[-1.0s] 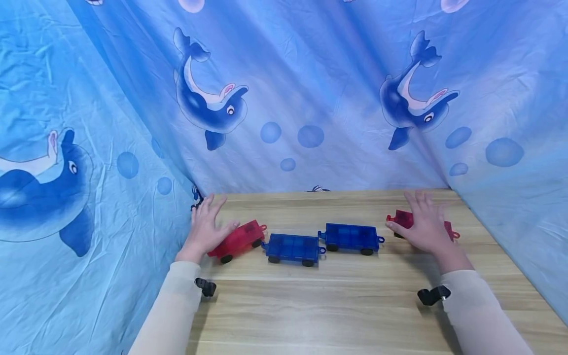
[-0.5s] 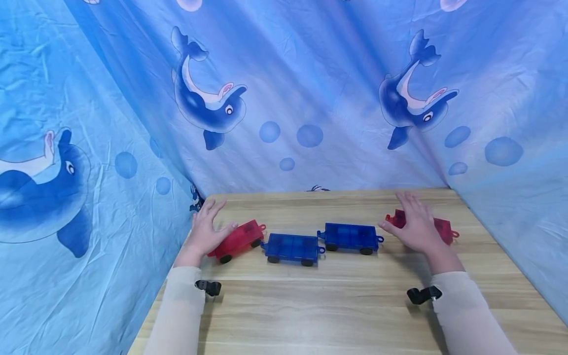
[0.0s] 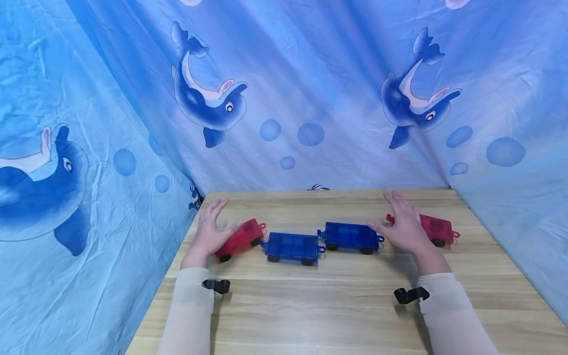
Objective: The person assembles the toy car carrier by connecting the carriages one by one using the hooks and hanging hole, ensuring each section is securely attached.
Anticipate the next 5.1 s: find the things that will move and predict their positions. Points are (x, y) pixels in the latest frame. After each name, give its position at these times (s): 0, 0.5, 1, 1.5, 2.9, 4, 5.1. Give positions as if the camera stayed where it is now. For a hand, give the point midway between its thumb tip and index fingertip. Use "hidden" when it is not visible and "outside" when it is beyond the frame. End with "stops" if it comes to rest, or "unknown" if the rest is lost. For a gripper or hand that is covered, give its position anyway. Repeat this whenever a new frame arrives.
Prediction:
left hand: (228, 211) (236, 217) (239, 220) (242, 226) (241, 234) (236, 233) (241, 237)
right hand: (375, 208) (354, 214) (329, 222) (309, 236) (298, 250) (298, 251) (299, 245)

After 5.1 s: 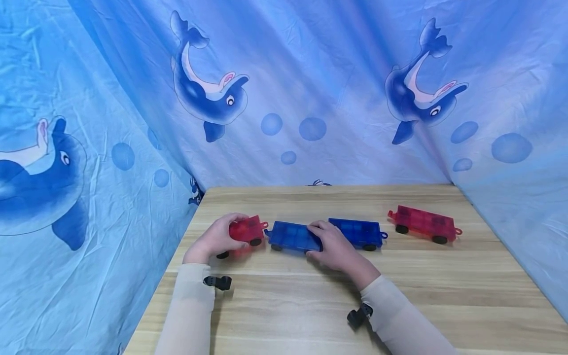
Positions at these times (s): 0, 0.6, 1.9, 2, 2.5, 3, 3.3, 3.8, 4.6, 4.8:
left hand: (242, 233) (242, 232) (240, 238) (241, 238) (240, 238) (242, 233) (253, 228) (276, 231) (298, 243) (302, 242)
right hand: (300, 241) (299, 239) (297, 244) (297, 244) (297, 244) (300, 242) (315, 234) (334, 232) (341, 236) (341, 236)

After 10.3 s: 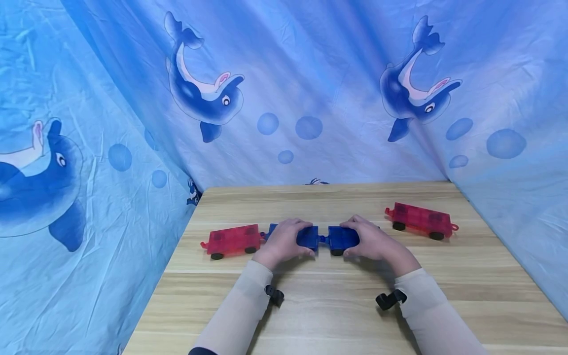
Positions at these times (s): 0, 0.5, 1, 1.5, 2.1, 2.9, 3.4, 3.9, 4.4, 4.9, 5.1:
red toy carriage: (422, 220) (422, 220) (422, 220) (423, 221) (422, 226) (421, 229) (419, 231) (420, 233) stops
left hand: (310, 240) (311, 239) (324, 239) (341, 238) (351, 239) (352, 241) (353, 240) stops
right hand: (337, 241) (357, 222) (402, 215) (413, 220) (413, 225) (412, 229) (409, 231) (409, 232) (410, 236) stops

